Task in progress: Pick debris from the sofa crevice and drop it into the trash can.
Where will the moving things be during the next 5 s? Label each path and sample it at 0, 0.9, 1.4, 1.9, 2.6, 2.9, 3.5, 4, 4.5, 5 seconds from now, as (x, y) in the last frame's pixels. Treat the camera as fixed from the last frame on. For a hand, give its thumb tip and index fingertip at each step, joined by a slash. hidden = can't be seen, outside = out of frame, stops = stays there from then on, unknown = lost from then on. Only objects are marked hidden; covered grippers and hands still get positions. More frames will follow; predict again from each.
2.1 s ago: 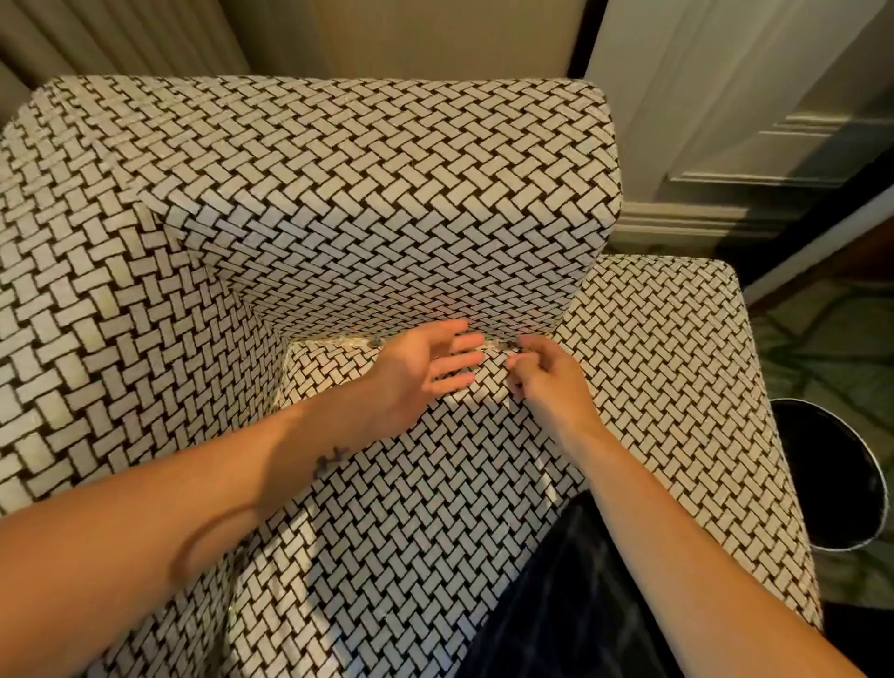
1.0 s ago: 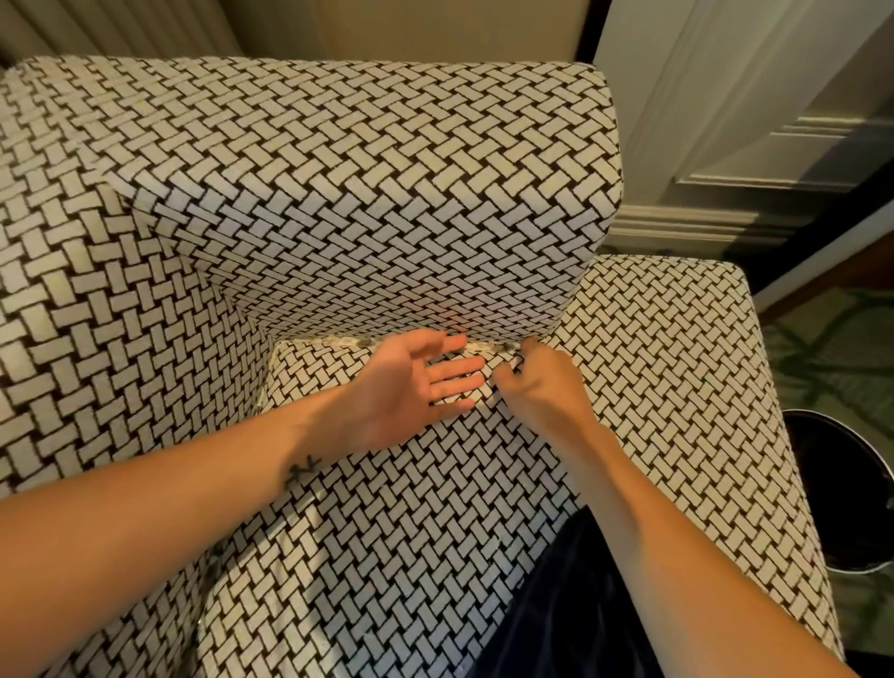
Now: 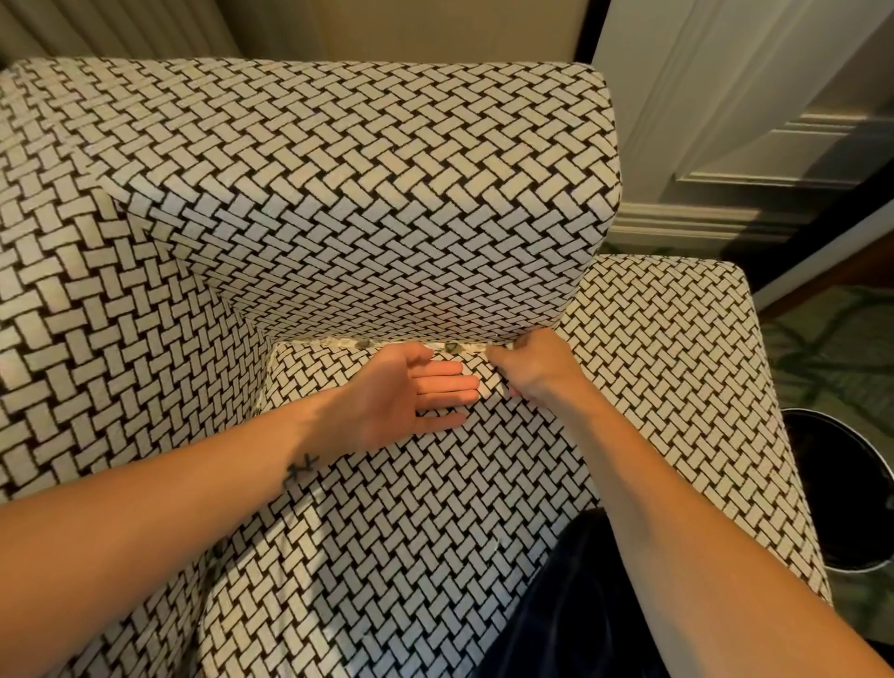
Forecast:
crumpled white tissue scraps: (476, 347) (482, 348) (471, 356) (458, 378) (459, 382) (450, 373) (445, 395) (444, 403) (439, 382) (432, 383)
silver coin: (506, 347) (500, 345) (490, 353) (467, 357) (476, 355) (474, 369) (465, 385) (462, 396) (461, 400) (459, 403)
left hand: (429, 358)/(464, 374) (435, 360)/(467, 375) (435, 356)/(462, 369) (454, 384)/(470, 376) (467, 367)/(470, 378) (441, 365)/(432, 366) (427, 349)/(432, 359) (426, 364)/(432, 360) (439, 359)/(456, 367) (449, 356)/(467, 367)
right hand: (490, 346)/(499, 373) (498, 340)/(496, 363) (490, 358)/(478, 360) (468, 363)/(454, 366) (473, 367)/(467, 375) (485, 373)/(471, 378) (475, 385)/(464, 391) (472, 400)/(474, 401) (459, 376)/(463, 371) (456, 361)/(459, 359)

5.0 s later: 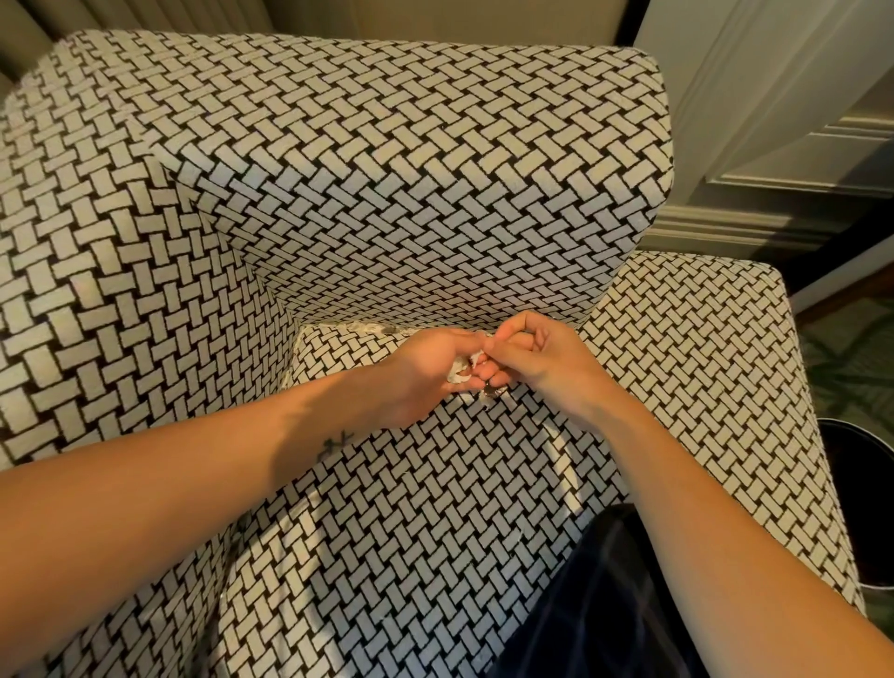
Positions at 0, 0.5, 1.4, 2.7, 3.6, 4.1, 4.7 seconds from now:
crumpled white tissue scraps: (461, 369) (450, 338) (448, 354) (441, 351) (451, 363) (441, 347) (434, 350)
silver coin: (479, 336) (479, 336) (479, 336) (479, 336) (476, 338) (474, 338) (474, 374)
left hand: (478, 343)/(495, 356) (451, 333)/(466, 320) (449, 335)/(469, 334) (432, 328)/(458, 334) (465, 332)/(474, 333) (429, 356)/(444, 327) (426, 336)/(444, 326)
right hand: (486, 349)/(489, 347) (520, 348)/(508, 341) (502, 360)/(503, 373) (502, 335)/(492, 346) (459, 341)/(447, 317) (481, 347)/(467, 323) (480, 384)/(469, 380)

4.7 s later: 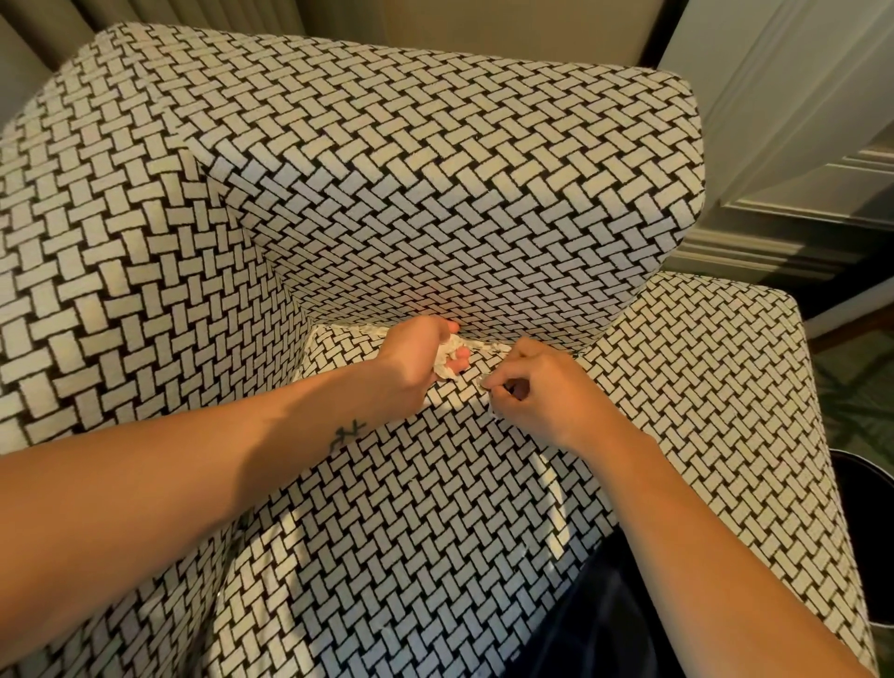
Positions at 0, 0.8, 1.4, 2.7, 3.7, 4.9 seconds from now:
crumpled white tissue scraps: (447, 358) (453, 365) (451, 366) (446, 364) (413, 366) (436, 371)
left hand: (440, 343)/(459, 335) (456, 350)/(467, 337) (452, 348)/(464, 338) (443, 357)/(459, 339) (422, 356)/(426, 339) (435, 358)/(451, 347)
right hand: (491, 395)/(480, 390) (516, 357)/(516, 364) (485, 348)/(498, 349) (475, 339)/(469, 347) (465, 357)/(480, 335) (470, 336)/(478, 374)

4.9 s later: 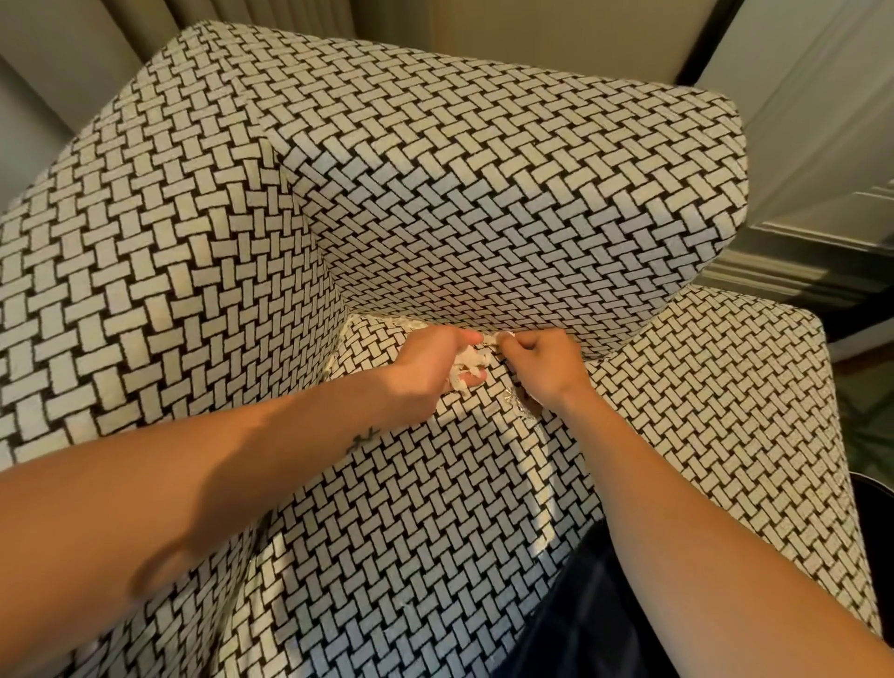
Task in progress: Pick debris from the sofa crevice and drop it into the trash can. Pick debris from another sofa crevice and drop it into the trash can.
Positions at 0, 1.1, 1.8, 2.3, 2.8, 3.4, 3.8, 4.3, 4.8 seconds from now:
crumpled white tissue scraps: (468, 365) (464, 352) (511, 364) (741, 413) outside outside outside outside hidden
left hand: (467, 352)/(483, 342) (458, 354)/(477, 329) (519, 350)/(529, 341) (704, 385)/(735, 366) outside outside outside outside outside
right hand: (501, 334)/(506, 371) (517, 346)/(502, 332) (541, 352)/(524, 337) (775, 391)/(720, 363) outside outside outside outside outside

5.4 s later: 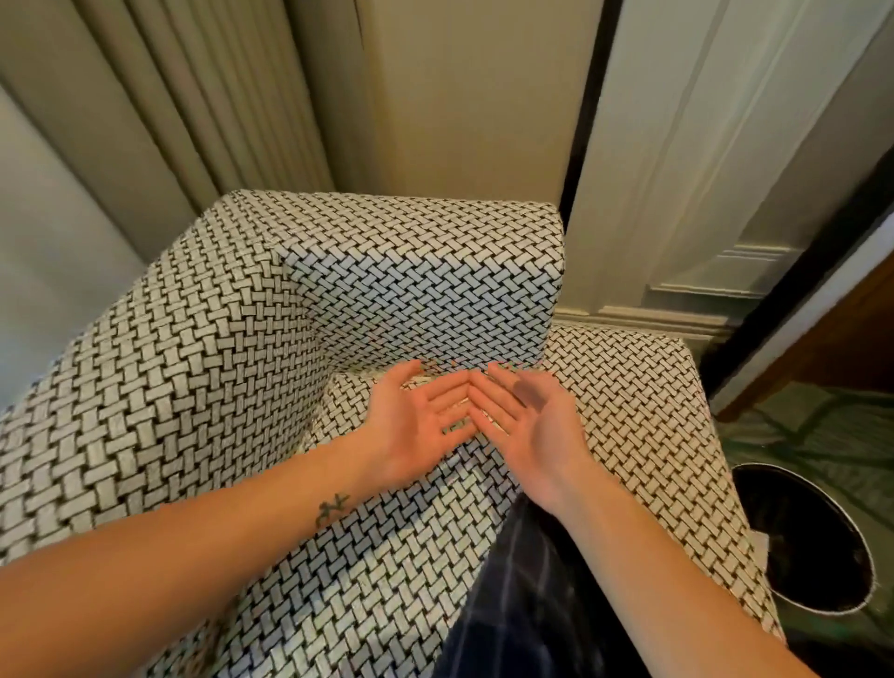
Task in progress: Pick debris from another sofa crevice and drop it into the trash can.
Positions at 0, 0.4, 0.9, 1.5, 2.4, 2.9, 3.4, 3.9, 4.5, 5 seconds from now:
silver coin: (469, 421) (469, 421) (469, 421) (469, 421) (469, 421) (457, 422) (456, 421) (451, 382) (479, 238) (478, 223)
silver coin: (458, 414) (458, 414) (458, 414) (458, 414) (458, 414) (455, 421) (456, 420) (451, 383) (478, 244) (478, 224)
left hand: (426, 364)/(478, 382) (388, 380)/(427, 397) (380, 385)/(416, 400) (378, 387)/(417, 404) (397, 384)/(433, 404) (407, 385)/(437, 404) (409, 384)/(439, 404) (410, 359)/(445, 379) (434, 243)/(475, 264) (437, 259)/(480, 274)
right hand: (510, 377)/(485, 372) (451, 370)/(435, 368) (439, 372)/(439, 369) (414, 378)/(432, 390) (460, 426)/(452, 409) (462, 414)/(463, 412) (452, 428)/(457, 417) (454, 373)/(450, 369) (492, 230)/(478, 219) (472, 221)/(470, 214)

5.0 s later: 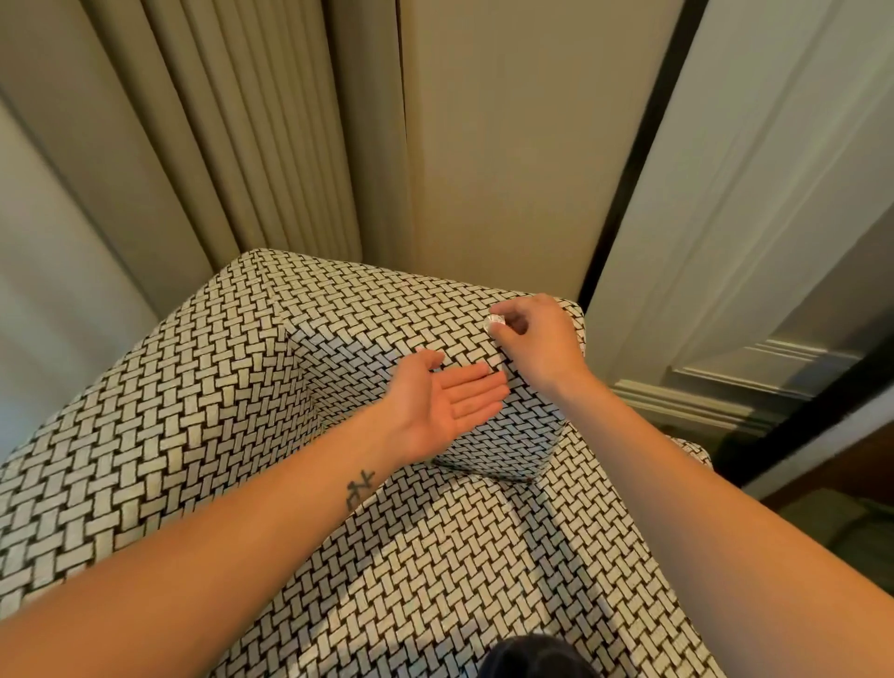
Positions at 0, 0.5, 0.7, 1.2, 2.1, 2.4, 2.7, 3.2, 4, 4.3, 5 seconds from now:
tiny white paper scrap: hidden hidden hidden hidden (425, 504) (383, 505) (380, 496) (364, 493) (369, 485) (368, 489) (370, 496)
left hand: (447, 360)/(492, 379) (450, 376)/(494, 396) (439, 379)/(482, 400) (373, 440)/(418, 461) (386, 473)/(417, 497) (378, 475)/(408, 484) (371, 469)/(403, 476) (354, 467)/(384, 471) (358, 459)/(389, 464) (354, 461)/(388, 466) (355, 468)/(391, 475)
right hand: (490, 320)/(488, 311) (497, 319)/(501, 301) (506, 337)/(504, 307) (445, 457)/(430, 437) (434, 506)/(429, 496) (395, 493)/(386, 476) (424, 464)/(412, 449) (413, 470)/(426, 477) (405, 454)/(428, 470) (407, 456)/(422, 467) (419, 449)/(421, 481)

